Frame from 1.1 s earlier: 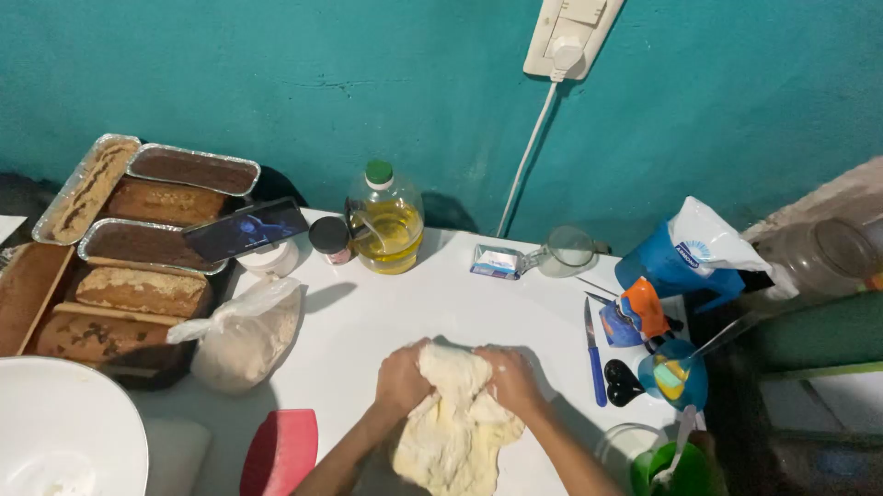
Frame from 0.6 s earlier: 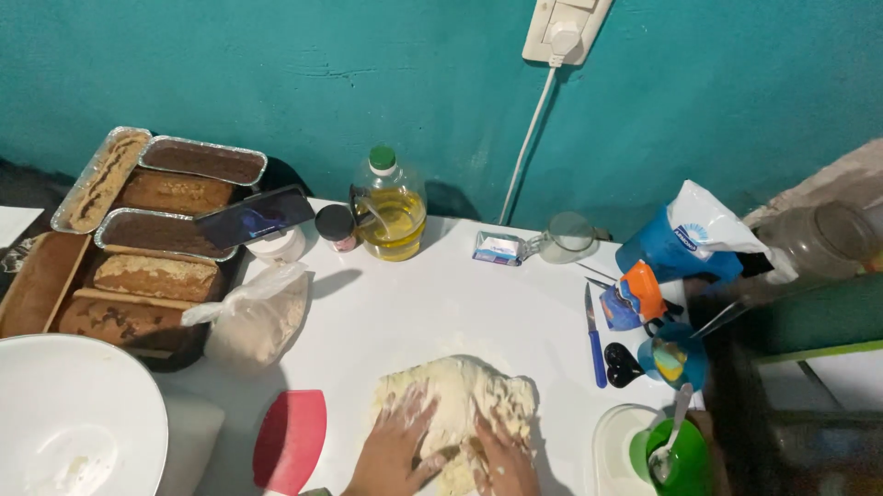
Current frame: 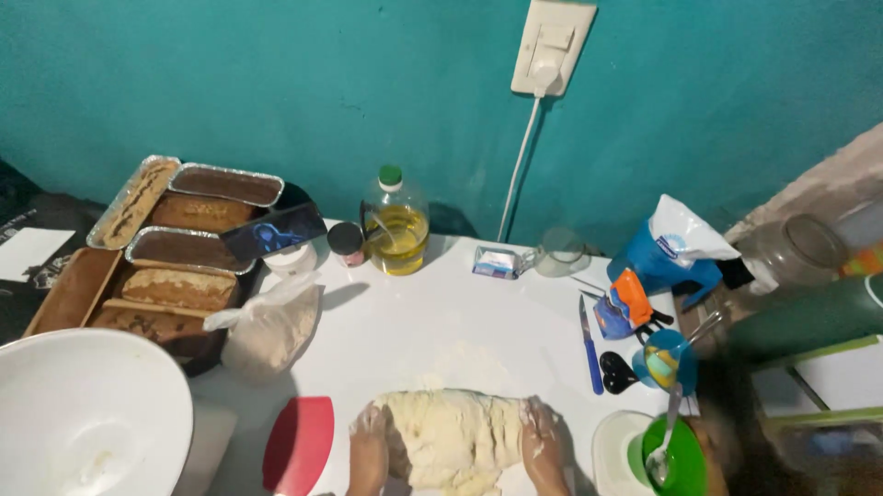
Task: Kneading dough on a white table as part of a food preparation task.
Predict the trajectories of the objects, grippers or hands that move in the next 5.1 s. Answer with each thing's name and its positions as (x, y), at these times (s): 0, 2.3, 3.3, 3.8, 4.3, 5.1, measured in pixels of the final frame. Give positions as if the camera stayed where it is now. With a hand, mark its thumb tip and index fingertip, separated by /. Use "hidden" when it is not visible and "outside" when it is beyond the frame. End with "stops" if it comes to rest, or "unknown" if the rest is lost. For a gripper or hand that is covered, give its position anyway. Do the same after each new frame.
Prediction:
pale yellow dough: (453, 437) (458, 405) (454, 392) (439, 384) (453, 436) (451, 410)
left hand: (380, 403)/(380, 398) (405, 420)/(405, 403) (472, 391)/(478, 356) (392, 387)/(399, 371) (416, 414)/(405, 386) (469, 494)/(475, 460)
right hand: (520, 413)/(521, 396) (514, 401)/(514, 379) (459, 419)/(468, 389) (426, 339)/(431, 336) (424, 493)/(434, 479) (489, 370)/(491, 364)

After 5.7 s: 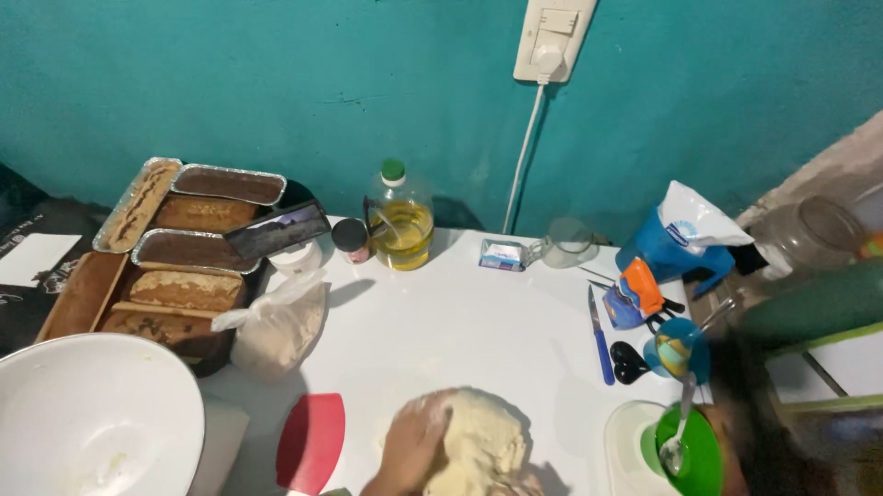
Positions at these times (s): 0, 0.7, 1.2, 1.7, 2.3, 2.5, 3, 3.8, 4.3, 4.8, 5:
pale yellow dough: (469, 441) (463, 334) (463, 398) (457, 407) (451, 381) (455, 424) (464, 416) (452, 386) (462, 369) (462, 426) (455, 443)
left hand: (441, 414)/(452, 395) (459, 357)/(443, 335) (474, 397)/(474, 362) (436, 399)/(412, 370) (426, 327)/(432, 338) (449, 443)/(443, 439) (458, 354)/(452, 330) (443, 411)/(437, 397) (467, 333)/(448, 307) (474, 471)/(469, 448) outside/(461, 469)

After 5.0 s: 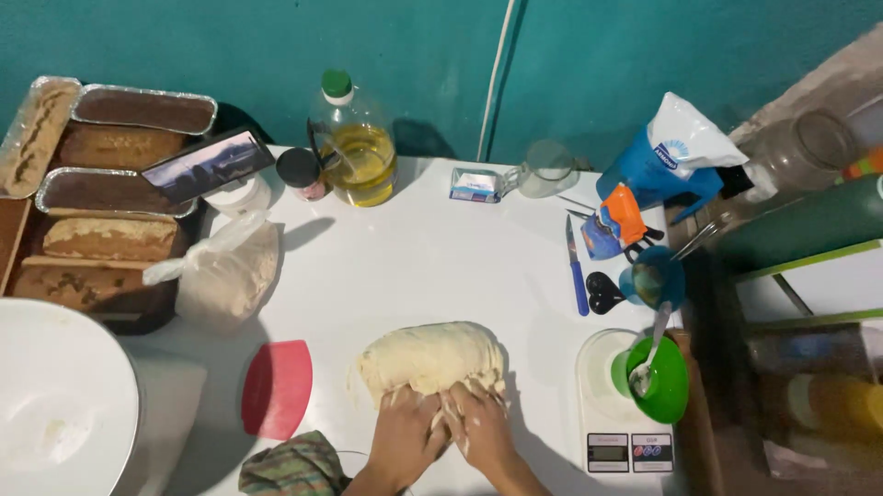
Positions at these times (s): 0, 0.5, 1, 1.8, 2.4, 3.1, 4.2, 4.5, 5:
pale yellow dough: (433, 366) (439, 316) (440, 287) (437, 340) (449, 316) (440, 349) (449, 356) (439, 303) (438, 341)
left hand: (443, 421)/(440, 391) (440, 281)/(430, 257) (433, 288)/(428, 260) (363, 298)/(389, 293) (445, 295)/(434, 265) (407, 413)/(413, 379) (340, 373)/(337, 347) (390, 381)/(367, 355) (328, 353)/(326, 326)
right hand: (452, 405)/(456, 388) (444, 278)/(455, 254) (445, 308)/(456, 270) (473, 290)/(469, 291) (460, 279)/(464, 271) (459, 422)/(455, 384) (390, 400)/(382, 352) (397, 284)/(401, 249) (375, 397)/(362, 351)

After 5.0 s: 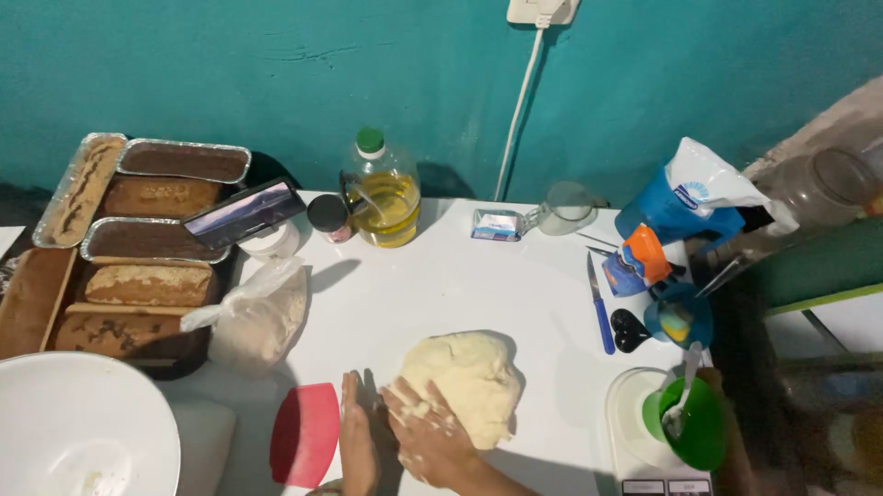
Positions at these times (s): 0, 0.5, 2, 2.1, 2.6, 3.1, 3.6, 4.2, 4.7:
pale yellow dough: (459, 389) (470, 371) (460, 354) (453, 360) (469, 364) (457, 341) (463, 417) (466, 333) (467, 406)
left hand: (352, 404)/(348, 375) (410, 387)/(414, 360) (433, 356)/(445, 328) (399, 350)/(408, 318) (504, 396)/(505, 347) (470, 368)/(443, 325) (457, 459)/(460, 424) (469, 300)/(455, 287) (407, 452)/(407, 416)
right hand: (398, 448)/(385, 401) (455, 373)/(455, 325) (464, 312)/(469, 301) (432, 358)/(436, 337) (545, 438)/(538, 420) (472, 307)/(463, 290) (527, 430)/(532, 404) (478, 300)/(483, 282) (554, 447)/(545, 429)

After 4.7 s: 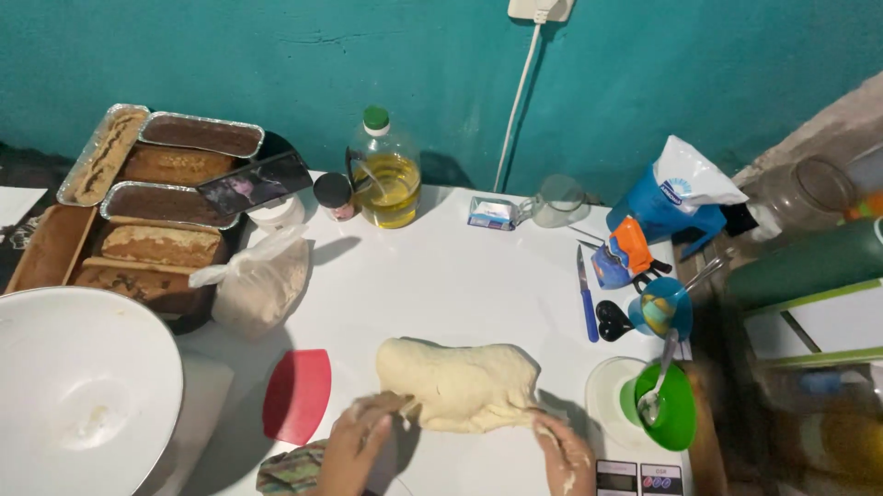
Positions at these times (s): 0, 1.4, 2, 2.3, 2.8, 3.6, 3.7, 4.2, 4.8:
pale yellow dough: (457, 384) (450, 327) (448, 379) (449, 375) (447, 357) (451, 365) (446, 362) (453, 376) (453, 397)
left hand: (396, 420)/(398, 390) (447, 289)/(443, 269) (426, 437)/(430, 402) (449, 426)/(445, 378) (440, 404)/(435, 363) (413, 355)/(429, 343) (399, 365)/(395, 337) (416, 349)/(418, 332) (408, 366)/(424, 366)
right hand: (537, 429)/(530, 413) (453, 300)/(456, 277) (458, 460)/(457, 415) (463, 424)/(465, 371) (457, 412)/(460, 364) (432, 388)/(435, 345) (426, 423)/(428, 373) (499, 356)/(502, 346) (484, 376)/(482, 377)

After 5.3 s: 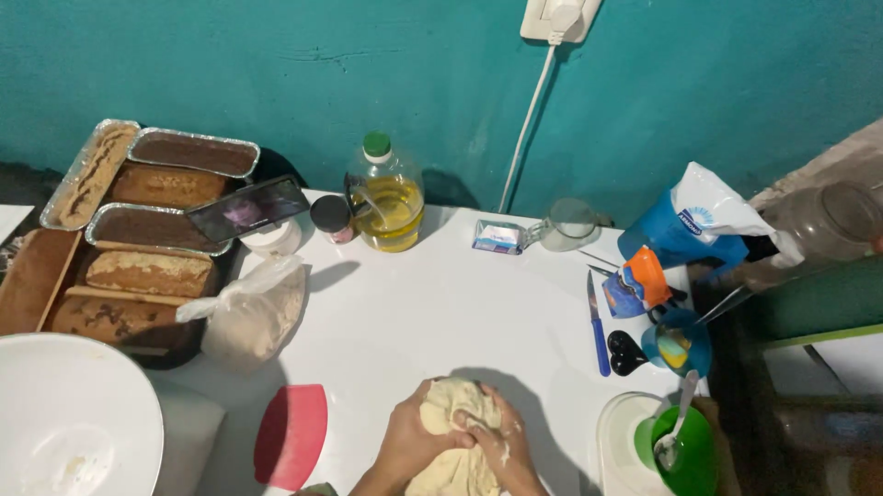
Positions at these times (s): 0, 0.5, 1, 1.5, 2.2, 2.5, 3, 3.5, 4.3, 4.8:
pale yellow dough: (455, 441) (465, 406) (458, 417) (458, 416) (462, 407) (471, 375) (476, 325) (467, 411) (463, 432) (477, 384)
left hand: (476, 445)/(460, 385) (422, 495)/(415, 461) (445, 477)/(445, 433) (435, 364)/(444, 374) (457, 460)/(418, 422) (475, 364)/(437, 312) (477, 297)/(461, 294) (425, 466)/(427, 432) (388, 380)/(414, 384) (450, 364)/(468, 369)
right hand: (469, 426)/(479, 387) (499, 475)/(489, 435) (482, 459)/(472, 428) (477, 365)/(480, 364) (481, 447)/(508, 407) (462, 363)/(480, 314) (481, 300)/(479, 282) unknown

